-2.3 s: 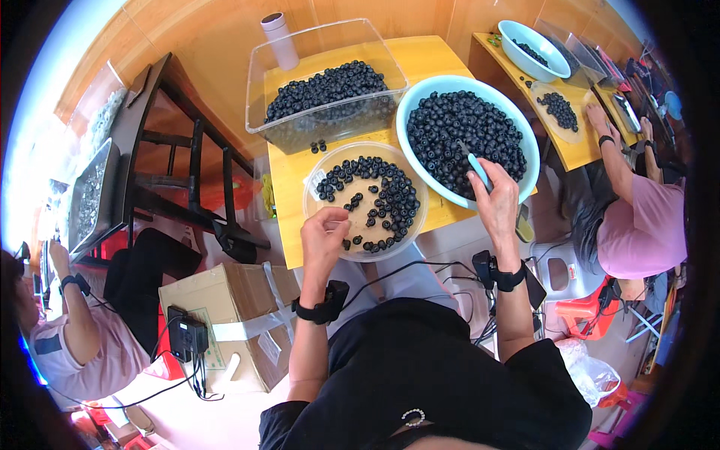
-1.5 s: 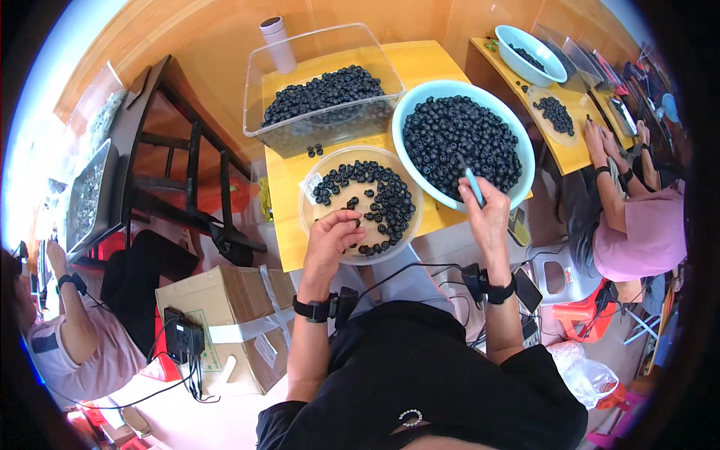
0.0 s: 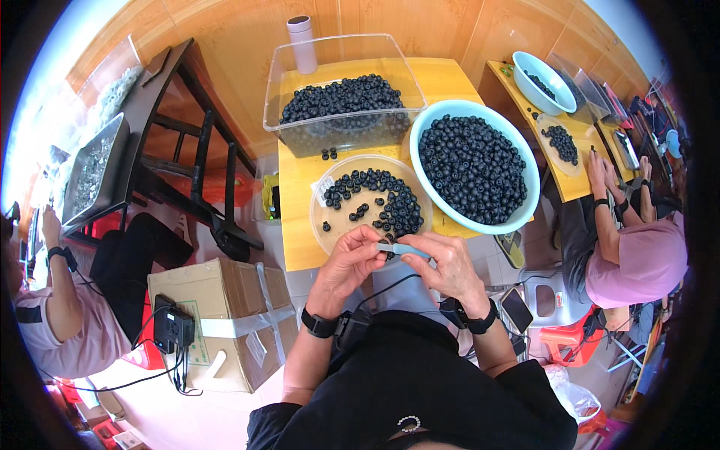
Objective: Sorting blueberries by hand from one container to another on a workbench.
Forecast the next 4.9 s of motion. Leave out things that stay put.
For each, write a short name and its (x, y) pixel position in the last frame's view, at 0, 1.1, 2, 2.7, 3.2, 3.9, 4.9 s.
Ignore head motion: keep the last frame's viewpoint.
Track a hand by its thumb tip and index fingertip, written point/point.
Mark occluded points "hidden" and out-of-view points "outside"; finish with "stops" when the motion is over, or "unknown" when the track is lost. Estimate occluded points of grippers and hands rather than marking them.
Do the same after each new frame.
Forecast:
small knife with light blue handle: (403, 250) (405, 249) (500, 198) (499, 202) (418, 236) (403, 248) (403, 243)
dark round berry: (385, 244) (388, 268) hidden hidden hidden hidden hidden
dark round berry: (352, 217) (352, 217) (352, 217) (363, 214) (388, 234) stops
left hand: (373, 244)/(374, 237) (384, 266)/(379, 254) (343, 221)/(340, 214) (362, 220)/(353, 216) (375, 234)/(383, 223) (377, 237)/(387, 229) (378, 238)/(386, 230)
right hand: (404, 258)/(406, 243) (390, 263)/(387, 263) (485, 199)/(488, 186) (479, 202)/(479, 198) (424, 245)/(419, 227) (414, 256)/(411, 236) (412, 253)/(411, 233)

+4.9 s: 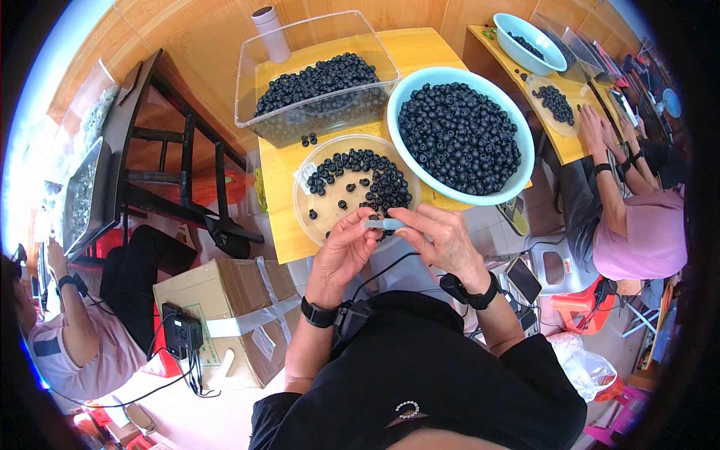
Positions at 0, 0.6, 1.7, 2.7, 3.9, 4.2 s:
small knife with light blue handle: (389, 224) (412, 218) (465, 158) (392, 227) (414, 210) (387, 233)
dark round berry: hidden hidden (349, 232) (374, 219) (366, 231) (369, 225)
left hand: (362, 221)/(370, 212) (366, 229)/(372, 216) (345, 238)/(347, 222) (362, 225)/(367, 211) (357, 230)/(362, 221) (357, 227)/(361, 217)
right hand: (399, 233)/(396, 212) (403, 231)/(403, 207) (466, 170)/(470, 158) (399, 238)/(397, 217) (419, 217)/(415, 201) (403, 243)/(393, 223)

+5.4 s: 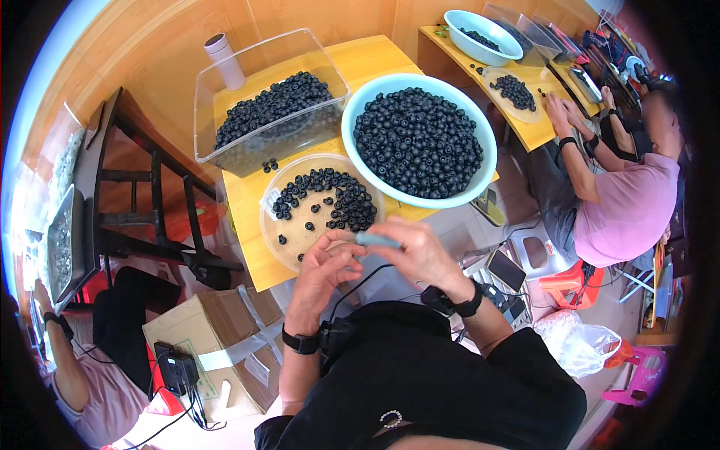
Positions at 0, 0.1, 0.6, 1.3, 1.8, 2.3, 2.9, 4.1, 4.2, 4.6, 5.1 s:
small knife with light blue handle: (374, 240) (409, 197) (446, 159) (437, 159) (374, 228) (353, 245) (353, 245) (375, 232) (418, 187) (453, 166) (452, 172)
dark round berry: (300, 258) (300, 258) (300, 258) (306, 250) (321, 236) (332, 240) (332, 241) hidden hidden hidden hidden
left hand: (349, 253)/(349, 235) (332, 248)/(333, 234) (284, 241)/(283, 233) (306, 253)/(304, 243) (316, 236)/(319, 222) (324, 243)/(330, 228) (325, 244)/(331, 232) (338, 254)/(337, 237) (309, 243)/(308, 227) (314, 260)/(315, 251) (319, 255)/(313, 246)
right hand: (374, 252)/(368, 234) (407, 209)/(410, 195) (449, 167)/(450, 155) (440, 170)/(442, 160) (375, 240)/(368, 220) (361, 255)/(355, 233) (362, 253)/(355, 232) (372, 245)/(369, 228) (415, 199)/(418, 186) (452, 177)/(456, 163) (451, 180)/(455, 171)

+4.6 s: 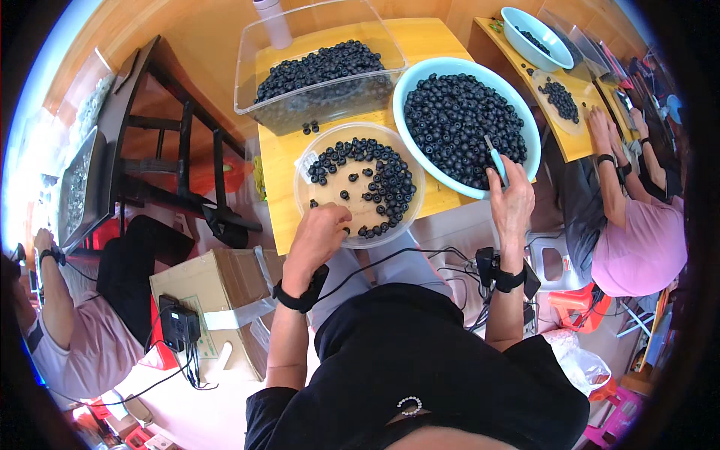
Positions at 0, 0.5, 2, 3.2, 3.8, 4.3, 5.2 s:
small knife with light blue handle: (496, 160) (494, 166) (385, 227) (414, 202) (387, 229) (394, 228) (451, 206)
dark round berry: (347, 231) (346, 223) (367, 215) (362, 230) (369, 223) (374, 231) hidden
left hand: (342, 231)/(345, 221) (347, 226)/(342, 216) (355, 212)/(367, 202) (352, 228)/(353, 223) (359, 222)/(361, 216) (362, 226)/(361, 219) (360, 221)/(362, 212)
right hand: (494, 171)/(500, 157) (493, 173)/(498, 165) (392, 237)/(388, 215) (413, 211)/(412, 195) (392, 240)/(389, 219) (396, 238)/(392, 215) (425, 228)/(424, 211)

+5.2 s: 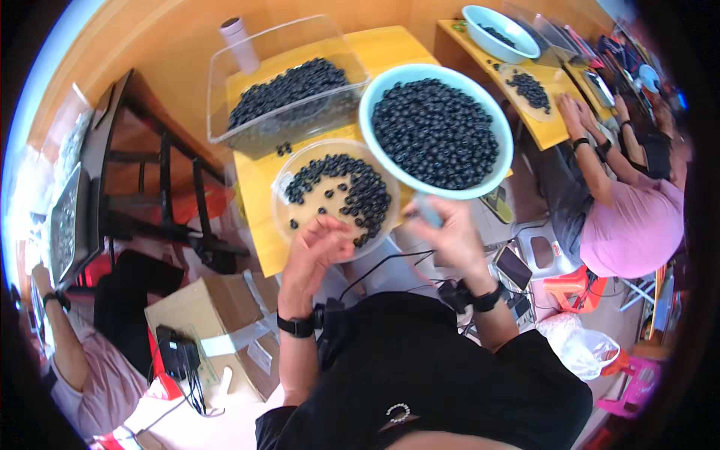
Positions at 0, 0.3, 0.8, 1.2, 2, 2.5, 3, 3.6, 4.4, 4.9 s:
small knife with light blue handle: (426, 210) (479, 161) (483, 164) (432, 196) (364, 238) (365, 238) (385, 218) (371, 235) (444, 189) (461, 164)
left hand: (339, 236)/(340, 226) (333, 243)/(331, 233) (342, 240)/(341, 230) (348, 235)/(348, 220) (341, 238)/(340, 225) (340, 238)/(339, 230) (339, 241)/(337, 234) (342, 244)/(341, 234) (317, 232)/(314, 219) (291, 223)/(294, 213)
right hand: (403, 235)/(400, 219) (474, 170)/(481, 153) (474, 170)/(480, 159) (426, 202)/(427, 190) (371, 247)/(370, 228) (370, 246)/(369, 229) (387, 226)/(387, 214) (380, 245)/(375, 227) (426, 201)/(427, 186) (457, 174)/(462, 162)

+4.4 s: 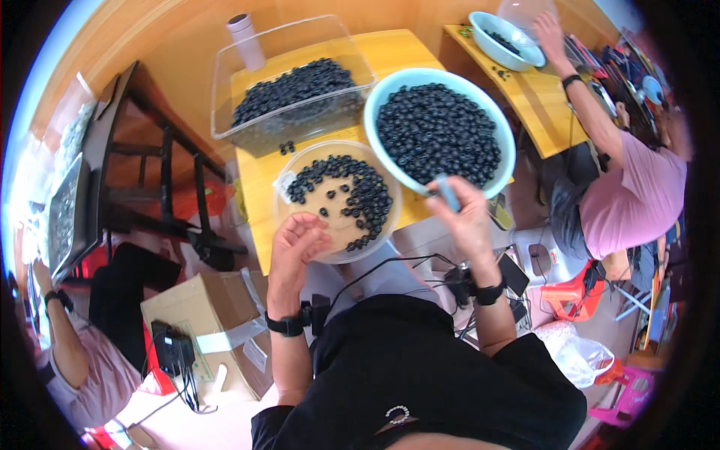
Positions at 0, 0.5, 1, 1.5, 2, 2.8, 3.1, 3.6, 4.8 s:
small knife with light blue handle: (447, 192) (464, 169) (459, 171) (375, 226) (365, 232) (364, 237) (364, 236) (388, 208) (441, 155)
dark round berry: (297, 222) (298, 221) (317, 222) (343, 223) (346, 225) (344, 230) (344, 231) (345, 240) hidden
left hand: (319, 231)/(317, 218) (293, 221)/(296, 211) (294, 218)/(300, 217) (336, 227)/(338, 214) (338, 230)/(341, 217) (332, 232)/(337, 221) (332, 233)/(339, 223) (336, 242)/(340, 229) (340, 218)/(336, 208)
right hand: (429, 204)/(430, 189) (460, 179)/(465, 167) (459, 180)/(463, 171) (382, 235)/(380, 215) (373, 242)/(371, 224) (375, 245)/(368, 226) (374, 246)/(369, 227) (390, 218)/(389, 204) (443, 167)/(447, 154)

